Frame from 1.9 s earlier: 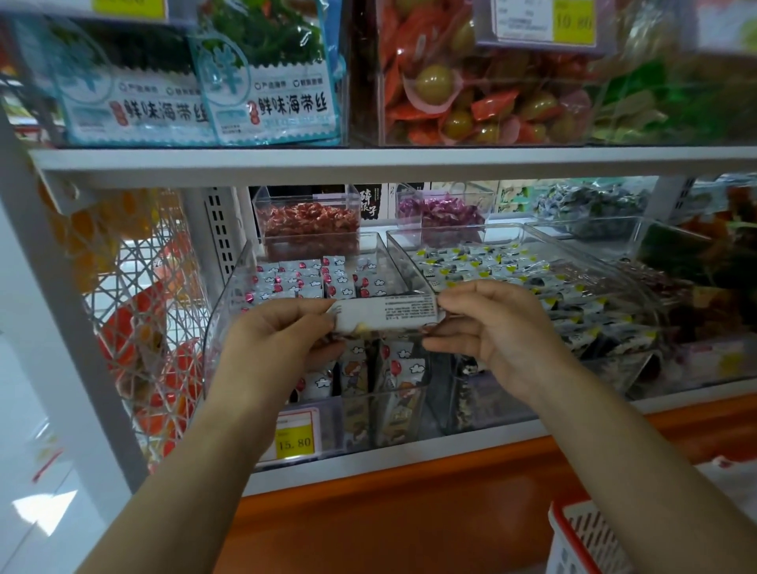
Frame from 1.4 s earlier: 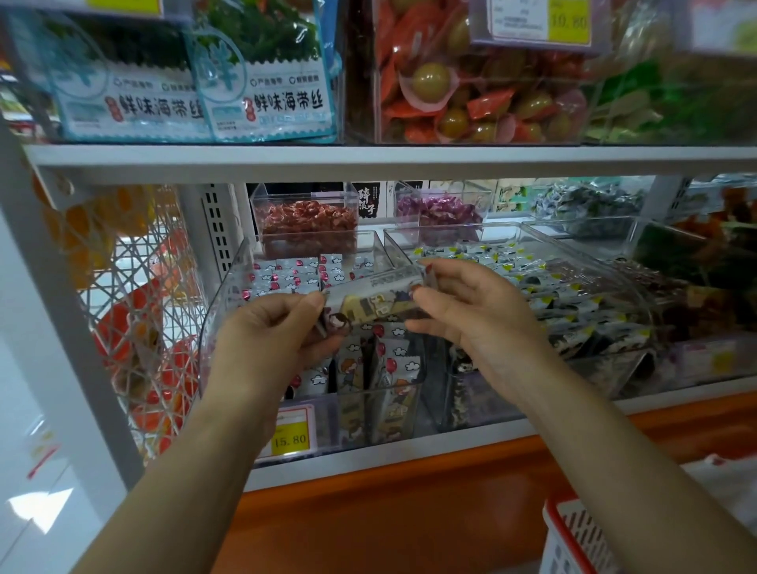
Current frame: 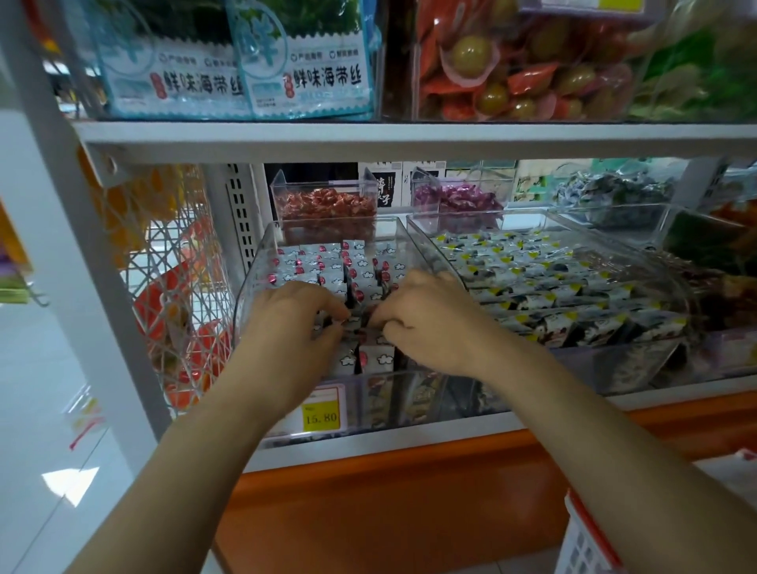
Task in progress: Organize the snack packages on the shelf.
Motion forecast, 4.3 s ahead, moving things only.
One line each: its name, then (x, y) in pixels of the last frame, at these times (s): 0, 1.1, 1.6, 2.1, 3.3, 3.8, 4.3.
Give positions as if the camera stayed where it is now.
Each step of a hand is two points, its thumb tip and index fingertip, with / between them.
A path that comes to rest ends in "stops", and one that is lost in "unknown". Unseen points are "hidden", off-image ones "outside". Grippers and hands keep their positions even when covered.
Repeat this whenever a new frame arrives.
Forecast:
small cartoon snack packet: hidden (419, 283) (417, 288) (402, 285) (413, 277) (415, 283) (423, 286)
left hand: (339, 316)/(349, 308) (357, 282)/(351, 250) (360, 272)/(364, 295) (341, 269)/(337, 280) (349, 272)/(362, 282) (352, 279)/(364, 277) (376, 271)/(398, 284)
right hand: (380, 313)/(363, 323) (462, 240)/(463, 250) (473, 269)/(461, 275) (469, 268)/(447, 271) (463, 282)/(449, 268) (460, 287)/(447, 268) (457, 295)/(467, 269)

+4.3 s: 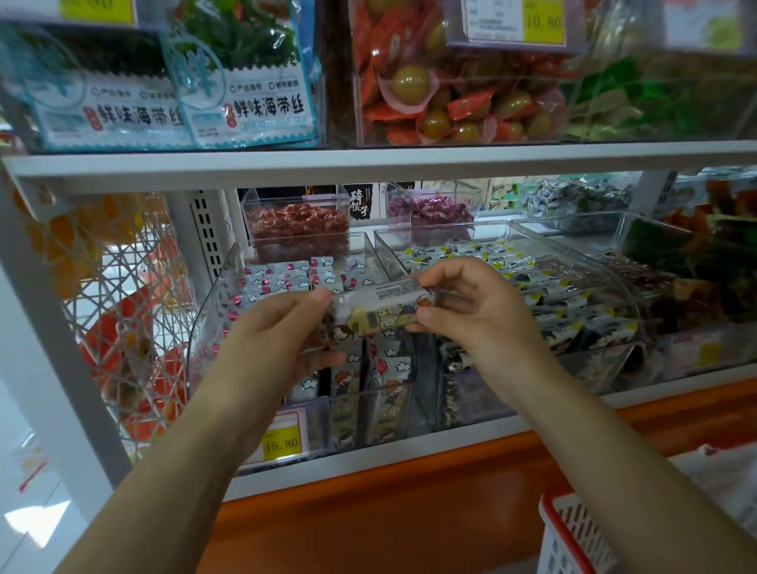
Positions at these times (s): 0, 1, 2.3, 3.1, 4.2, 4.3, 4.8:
small cartoon snack packet: (378, 307) (374, 295) (330, 334) hidden hidden hidden hidden
small cartoon snack packet: hidden hidden hidden (330, 308) (371, 299) (370, 303) (397, 316)
left hand: (329, 294)/(353, 305) (313, 280)/(340, 280) (317, 350)/(310, 317) (288, 326)/(295, 300) (312, 290)/(321, 299) (308, 291)/(314, 298) (279, 284)/(287, 298)
right hand: (414, 313)/(420, 288) (412, 288)/(416, 271) (344, 321)/(331, 330) (328, 293)/(324, 296) (428, 287)/(426, 298) (423, 289)/(430, 303) (445, 284)/(439, 289)

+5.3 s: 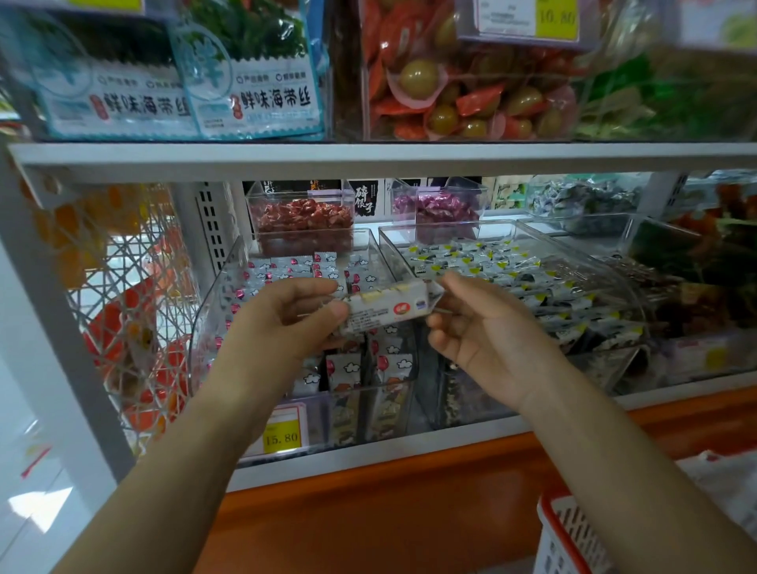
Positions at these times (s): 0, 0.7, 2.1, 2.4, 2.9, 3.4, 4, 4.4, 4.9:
small cartoon snack packet: (386, 307) (392, 306) (386, 308) (398, 320) (360, 308) (417, 282) (375, 277) (337, 300) (324, 316)
left hand: (342, 305)/(341, 284) (330, 311)/(356, 292) (345, 313)/(361, 284) (362, 326)/(370, 287) (322, 284)/(337, 306) (357, 320)/(366, 302) (352, 335)/(356, 344) (348, 356)/(346, 351) (299, 328)/(299, 315)
right hand: (440, 275)/(428, 287) (441, 284)/(432, 288) (422, 294)/(415, 291) (428, 288)/(431, 304) (394, 309)/(391, 276) (439, 270)/(438, 275) (379, 257)/(388, 258) (320, 304)/(328, 270) (329, 306)/(330, 314)

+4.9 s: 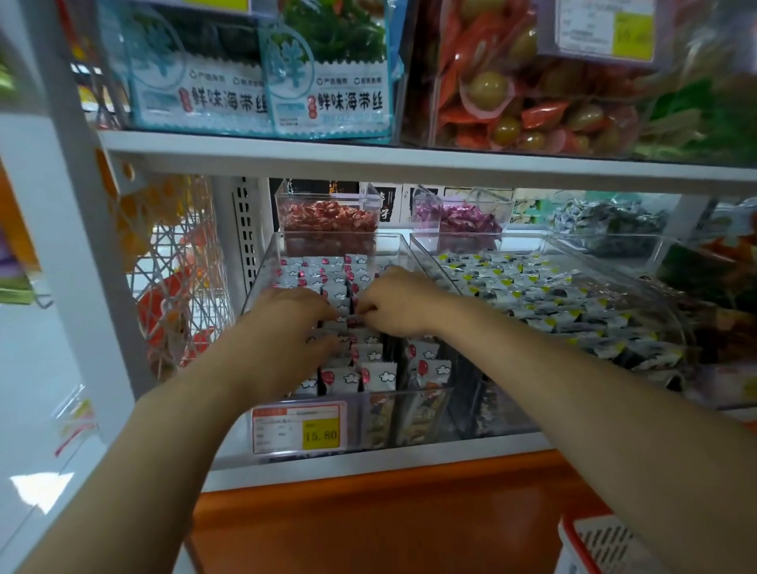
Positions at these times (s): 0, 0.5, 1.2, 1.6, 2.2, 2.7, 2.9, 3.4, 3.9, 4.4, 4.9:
small cartoon snack packet: hidden (366, 298) (402, 297) (411, 291) (410, 294) (422, 304) (433, 314) (414, 326) (448, 279) (452, 272) (386, 283)
left hand: (342, 326)/(339, 314) (334, 313)/(343, 282) (352, 293)/(359, 298) (352, 282)/(367, 304) (354, 288)/(354, 292) (383, 301)/(383, 282) (397, 312)/(400, 273) (387, 293)/(372, 322) (346, 264)/(359, 265) (393, 327)/(382, 315) (374, 345)/(366, 337)
right hand: (365, 308)/(363, 315) (367, 292)/(361, 292) (453, 274)/(452, 280) (472, 282)/(459, 285) (468, 285)/(463, 279) (453, 289)/(447, 285) (454, 287)/(457, 300) (434, 296)/(436, 305) (473, 267)/(475, 259) (476, 255)/(473, 260) (373, 266)/(391, 249)

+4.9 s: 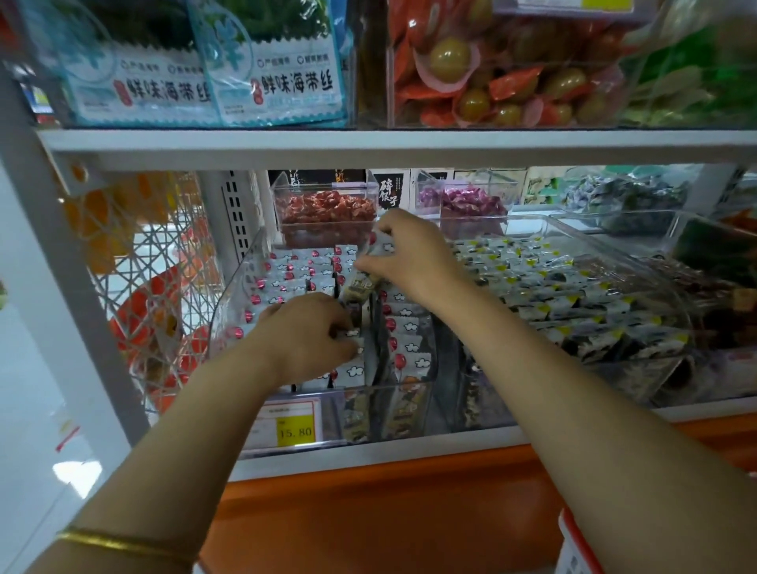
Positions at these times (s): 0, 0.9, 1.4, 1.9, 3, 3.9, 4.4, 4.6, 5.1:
small cartoon snack packet: (367, 275) (352, 285) hidden hidden hidden hidden hidden hidden hidden
small cartoon snack packet: hidden hidden (354, 284) (359, 252) (374, 281) (398, 279) (391, 276) (391, 284) (398, 290)
left hand: (356, 339)/(351, 331) (349, 324)/(351, 299) (334, 313)/(333, 298) (306, 281)/(308, 265) (319, 270)/(309, 276) (346, 271)/(364, 277) (332, 280)/(346, 263) (339, 274)/(355, 269) (369, 285)/(370, 268)
right hand: (351, 257)/(370, 239) (367, 270)/(342, 272) (354, 275)/(350, 274) (379, 219)/(377, 225) (433, 268)/(424, 281) (452, 261)/(448, 279) (456, 269)/(450, 271) (448, 283)/(446, 247) (427, 269)/(424, 258)

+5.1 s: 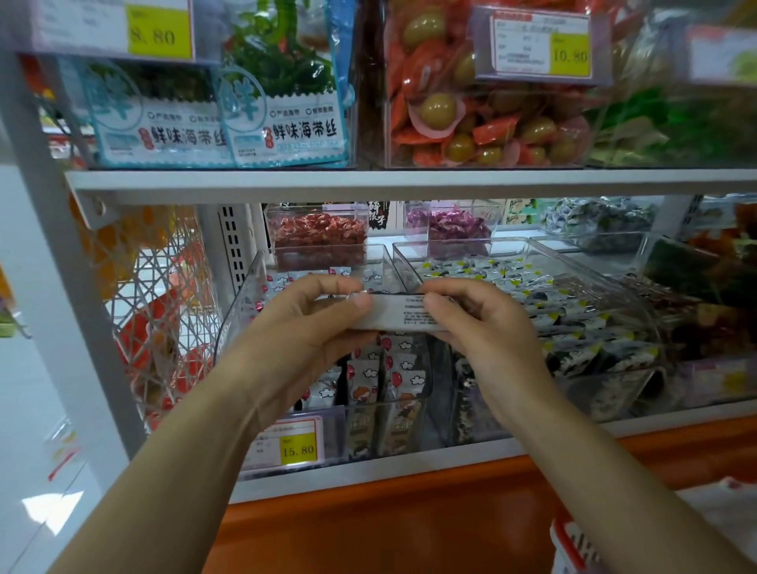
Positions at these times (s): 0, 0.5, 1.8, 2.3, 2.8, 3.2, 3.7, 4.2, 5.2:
small cartoon snack packet: (395, 312) (408, 323) (348, 301) (346, 300) hidden hidden hidden hidden hidden
small cartoon snack packet: hidden hidden hidden hidden (343, 291) (351, 256) (372, 310) (384, 303) (387, 291)
left hand: (369, 309)/(369, 292) (374, 315)/(376, 295) (360, 336)/(357, 313) (359, 342)/(339, 308) (340, 335)/(317, 322) (311, 296)/(302, 275) (324, 307)/(338, 318) (322, 295)/(323, 307) (332, 282)/(348, 271)
right hand: (421, 293)/(418, 282) (430, 293)/(424, 302) (331, 284)/(336, 265) (358, 285)/(340, 293) (346, 281)/(343, 286) (377, 224)/(373, 228) (418, 290)/(412, 297) (437, 290)/(441, 303) (442, 277)/(440, 292)

